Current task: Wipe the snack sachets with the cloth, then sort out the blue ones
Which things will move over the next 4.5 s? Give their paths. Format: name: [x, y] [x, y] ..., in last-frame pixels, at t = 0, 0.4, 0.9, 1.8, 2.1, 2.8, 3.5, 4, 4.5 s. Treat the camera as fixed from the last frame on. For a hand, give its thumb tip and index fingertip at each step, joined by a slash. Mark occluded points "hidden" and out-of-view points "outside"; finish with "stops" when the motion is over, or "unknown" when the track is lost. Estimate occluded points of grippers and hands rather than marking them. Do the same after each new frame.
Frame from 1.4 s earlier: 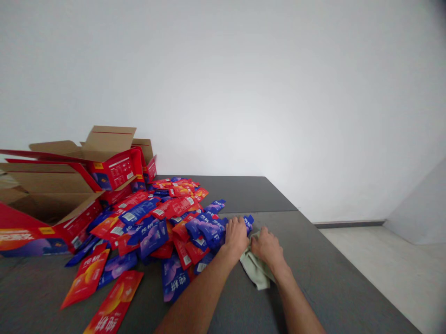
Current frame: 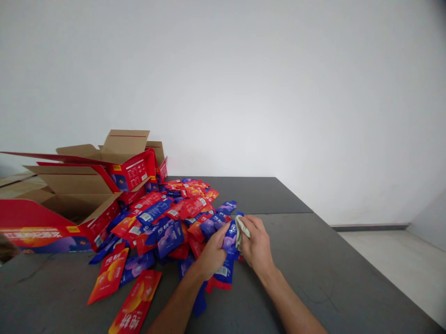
pale green cloth: [241, 231] [233, 244] [232, 252] [241, 243] [236, 259] [237, 257] [194, 242] [119, 259] [55, 281]
blue snack sachet: [231, 236] [227, 226] [223, 229] [231, 236] [228, 238] [225, 232] [256, 270] stops
left hand: [232, 253]/[236, 221] [225, 248]/[226, 217] [222, 231]/[218, 214] [230, 232]/[232, 223] [226, 228]/[229, 217] [228, 234]/[227, 223] [184, 261]/[188, 232] [106, 289]/[110, 256] [33, 307]/[38, 278]
right hand: [244, 230]/[237, 219] [234, 244]/[220, 237] [232, 238]/[227, 232] [242, 231]/[235, 222] [232, 239]/[223, 232] [236, 225]/[235, 223] [199, 252]/[207, 224] [123, 279]/[123, 259] [53, 312]/[38, 299]

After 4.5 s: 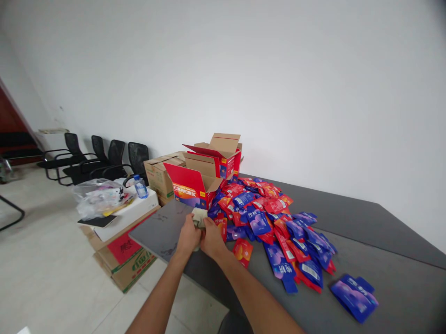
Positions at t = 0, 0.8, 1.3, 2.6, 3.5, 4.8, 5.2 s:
pale green cloth: [199, 220] [195, 229] stops
blue snack sachet: [355, 296] [355, 296] [361, 297] [323, 245] [325, 241] [317, 243] [310, 246]
pile of red and blue sachets: [268, 225] [268, 223] [269, 225] [267, 210] [275, 212] [272, 208] [273, 206]
left hand: [195, 228]/[195, 215] [236, 247]/[239, 220] [280, 274]/[268, 231] [292, 234]/[280, 211] [313, 279]/[318, 247] [296, 239]/[294, 235] [296, 233]/[295, 229]
right hand: [204, 236]/[199, 225] [243, 241]/[237, 226] [311, 254]/[322, 238] [296, 224]/[302, 214] [314, 241]/[317, 228] [316, 253]/[307, 235] [323, 263]/[308, 242]

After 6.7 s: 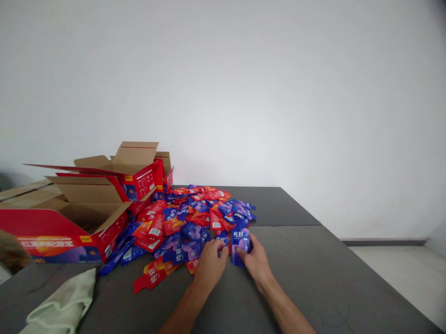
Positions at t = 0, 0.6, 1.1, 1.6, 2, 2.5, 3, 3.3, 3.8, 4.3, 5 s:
blue snack sachet: [240, 246] [240, 261] [233, 272] [223, 252] [227, 249] [225, 237] [225, 244] [225, 243] [247, 230] [267, 229] [267, 230]
left hand: [225, 247]/[228, 248] [241, 261]/[239, 261] [236, 255]/[229, 262] [217, 236]/[215, 249] [227, 241]/[222, 244] [231, 254]/[225, 246] [228, 244]/[226, 252] [226, 245]/[227, 251] [246, 248]/[248, 233] [265, 239]/[267, 238] [243, 225]/[244, 218]
right hand: [237, 247]/[240, 232] [242, 237]/[239, 247] [235, 242]/[237, 253] [227, 248]/[232, 261] [232, 242]/[233, 254] [228, 249]/[227, 255] [232, 245]/[234, 259] [232, 250]/[235, 238] [253, 240]/[252, 229] [274, 241]/[270, 235] [247, 231]/[245, 209]

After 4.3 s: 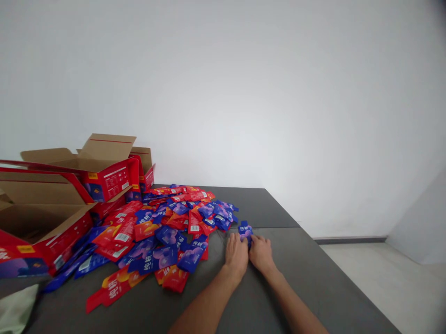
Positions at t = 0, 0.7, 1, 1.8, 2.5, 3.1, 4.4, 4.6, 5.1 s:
blue snack sachet: hidden hidden hidden [192, 252] [188, 264] [197, 271] [236, 233] [239, 235] [238, 235]
left hand: [244, 243]/[246, 241] [223, 228]/[224, 220] [214, 228]/[217, 221] [182, 258]/[187, 252] [188, 250]/[189, 245] [202, 270]/[198, 269] [195, 258]/[200, 245] [196, 261]/[205, 248] [198, 265]/[208, 256]
right hand: [252, 244]/[249, 238] [226, 234]/[226, 211] [217, 234]/[217, 211] [200, 266]/[194, 244] [204, 254]/[192, 251] [210, 244]/[205, 245] [240, 240]/[238, 231] [242, 241]/[240, 235] [239, 245]/[240, 233]

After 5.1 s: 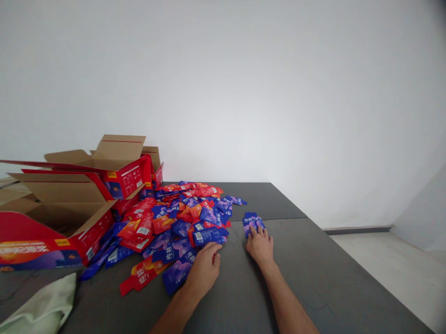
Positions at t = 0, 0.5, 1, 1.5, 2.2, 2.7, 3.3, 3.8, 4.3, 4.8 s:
blue snack sachet: [216, 237] [216, 237] [212, 239] [218, 232] [207, 252] [210, 241] [246, 225] stops
left hand: [218, 253]/[225, 245] [204, 250]/[215, 237] [198, 242]/[206, 233] [217, 248]/[217, 240] [200, 229]/[201, 237] [210, 239]/[204, 231] [208, 242]/[209, 233] [207, 248]/[212, 237] [211, 247]/[212, 242] [203, 235]/[204, 245]
right hand: [252, 235]/[251, 224] [252, 232]/[252, 221] [226, 245]/[222, 229] [221, 238]/[222, 246] [213, 253]/[224, 259] [216, 242]/[218, 237] [253, 228]/[249, 226] [245, 235]/[244, 226] [244, 233]/[244, 223] [217, 240]/[217, 250]

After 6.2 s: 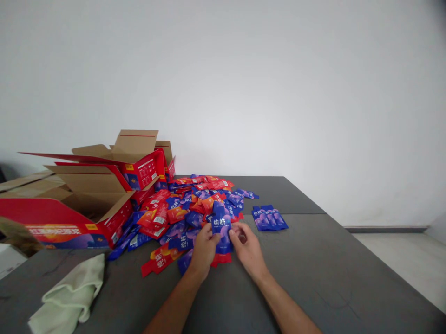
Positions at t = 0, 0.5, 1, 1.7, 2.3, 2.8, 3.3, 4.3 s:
blue snack sachet: [222, 230] [222, 235] [225, 225] [254, 218] stops
blue snack sachet: [185, 262] [185, 262] [185, 262] [185, 262] [185, 262] [203, 247] [200, 246] [219, 227]
left hand: [225, 232]/[223, 226] [217, 225]/[217, 235] [219, 224]/[221, 227] [224, 230]/[226, 227] [210, 232]/[214, 228] [211, 253]/[210, 241] [203, 233]/[209, 232] [215, 224]/[215, 227]
right hand: [231, 232]/[229, 227] [228, 234]/[230, 227] [226, 243]/[228, 223] [253, 228]/[254, 219] [254, 226]/[257, 218] [231, 240]/[224, 237] [234, 241]/[225, 233] [224, 238]/[230, 247]

